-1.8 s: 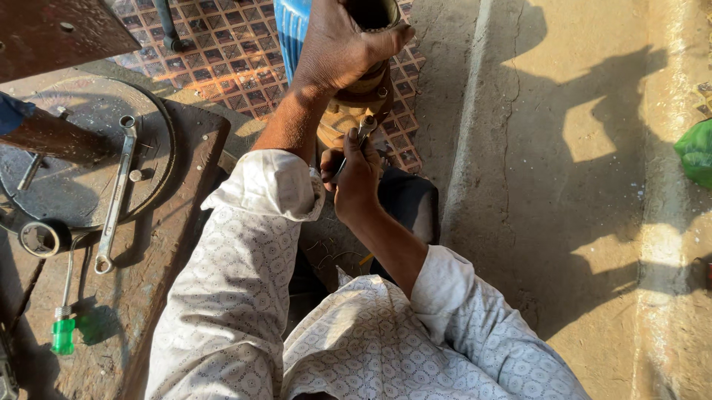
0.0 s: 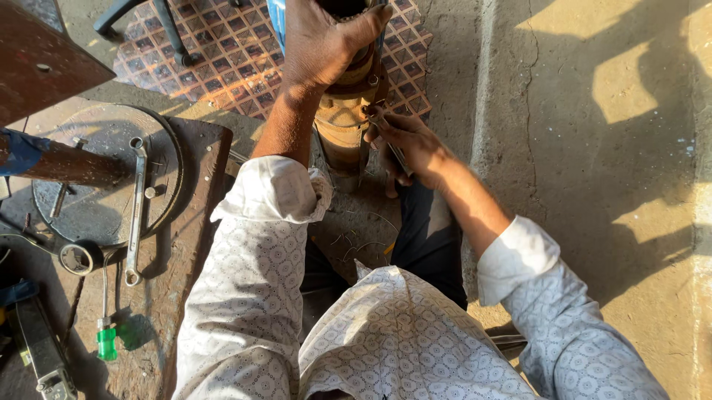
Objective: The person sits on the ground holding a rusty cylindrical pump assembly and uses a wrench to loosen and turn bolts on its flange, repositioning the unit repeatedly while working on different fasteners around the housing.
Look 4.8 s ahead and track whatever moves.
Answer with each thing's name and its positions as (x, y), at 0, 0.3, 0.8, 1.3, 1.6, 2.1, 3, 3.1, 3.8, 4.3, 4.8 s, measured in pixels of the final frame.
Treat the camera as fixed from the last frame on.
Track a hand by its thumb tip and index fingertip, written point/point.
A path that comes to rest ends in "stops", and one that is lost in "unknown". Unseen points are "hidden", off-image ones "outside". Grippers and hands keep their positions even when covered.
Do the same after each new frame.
rusty cylindrical pump assembly: (352, 89) (352, 88) (355, 89) (352, 88) (354, 87) (359, 83) (358, 90) (358, 90) (355, 101) (351, 112) (343, 134)
small open-end wrench: (392, 142) (394, 133) (356, 145) (387, 146) (399, 132) (353, 145) (393, 138) (388, 140) (366, 161) (383, 162) (387, 168)
left hand: (385, 16)/outside (386, 16)/outside (386, 12)/outside (382, 18)/outside (386, 19)/outside (390, 20)/outside (389, 24)/outside (386, 24)/outside (378, 43)/outside (378, 55)/(351, 4) (371, 93)/(340, 40)
right hand: (381, 118)/(370, 142) (379, 116)/(376, 139) (353, 124)/(346, 140) (376, 122)/(366, 150) (380, 116)/(377, 141) (343, 123)/(336, 145) (383, 123)/(378, 146) (382, 120)/(376, 147) (363, 147)/(355, 161) (377, 144)/(372, 168) (371, 154)/(374, 179)

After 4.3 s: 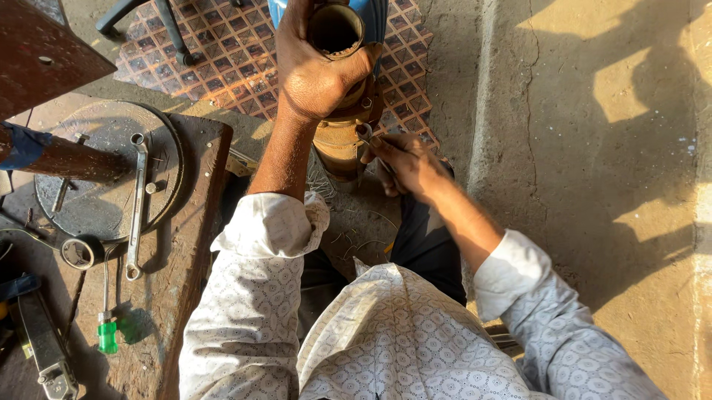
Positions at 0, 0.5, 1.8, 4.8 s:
rusty cylindrical pump assembly: (349, 108) (341, 129) (343, 125) hidden
small open-end wrench: (382, 159) (385, 164) (384, 160) (426, 136)
left hand: (376, 51)/outside (369, 88)/(338, 36) (365, 76)/(338, 31) unknown
right hand: (376, 141)/(371, 165) (370, 150)/(373, 175) (370, 147)/(374, 172) (425, 139)/(424, 144)

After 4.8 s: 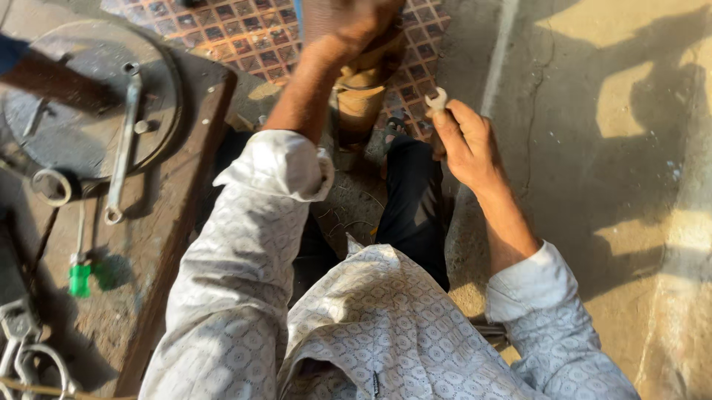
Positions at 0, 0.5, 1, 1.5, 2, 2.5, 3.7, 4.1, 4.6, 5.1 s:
rusty cylindrical pump assembly: hidden (390, 38) (372, 62) (373, 62) (369, 63) (372, 62) (374, 58) (371, 63) (375, 60) (375, 18)
small open-end wrench: (439, 114) (407, 124) (435, 86) (428, 66) (393, 114) (434, 99) (421, 113) (430, 103) (428, 92) (413, 103)
right hand: (439, 118)/(436, 123) (396, 133)/(396, 126) (430, 80)/(438, 84) (420, 71)/(441, 78) (390, 99)/(391, 120) (423, 75)/(428, 102) (421, 103)/(412, 126) (419, 81)/(432, 110) (417, 91)/(424, 108) (407, 126)/(408, 120)

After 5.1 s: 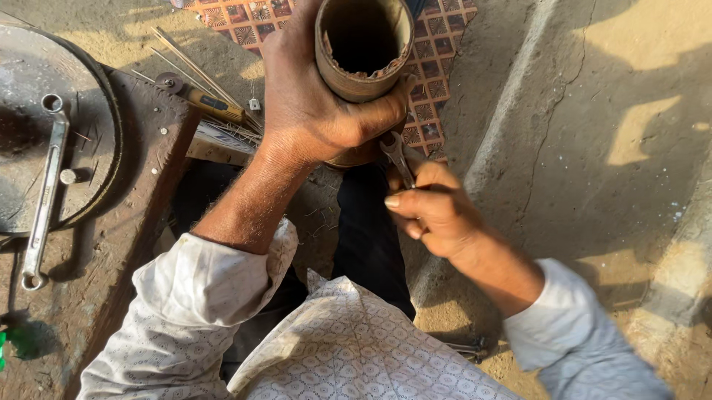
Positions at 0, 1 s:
rusty cylindrical pump assembly: (363, 94) (355, 126)
small open-end wrench: (404, 172) (422, 160)
left hand: (402, 92)/(365, 10) (391, 83)/(379, 4)
right hand: (393, 199)/(396, 189) (412, 142)/(414, 172)

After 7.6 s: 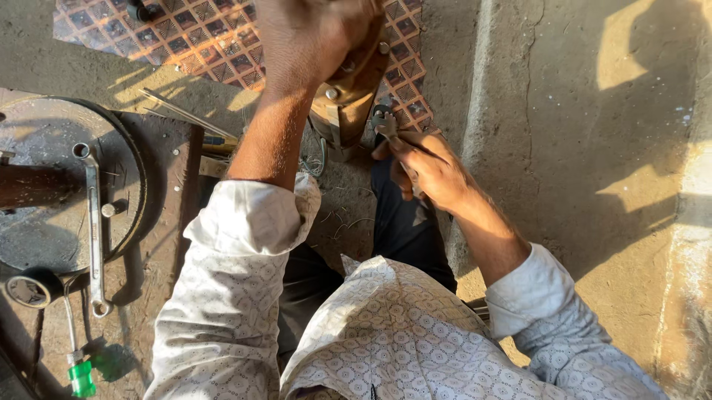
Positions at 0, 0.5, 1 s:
small open-end wrench: (400, 153) (374, 134) (389, 115)
right hand: (398, 138)/(380, 159) (371, 116)/(353, 140) (382, 89)/(373, 111)

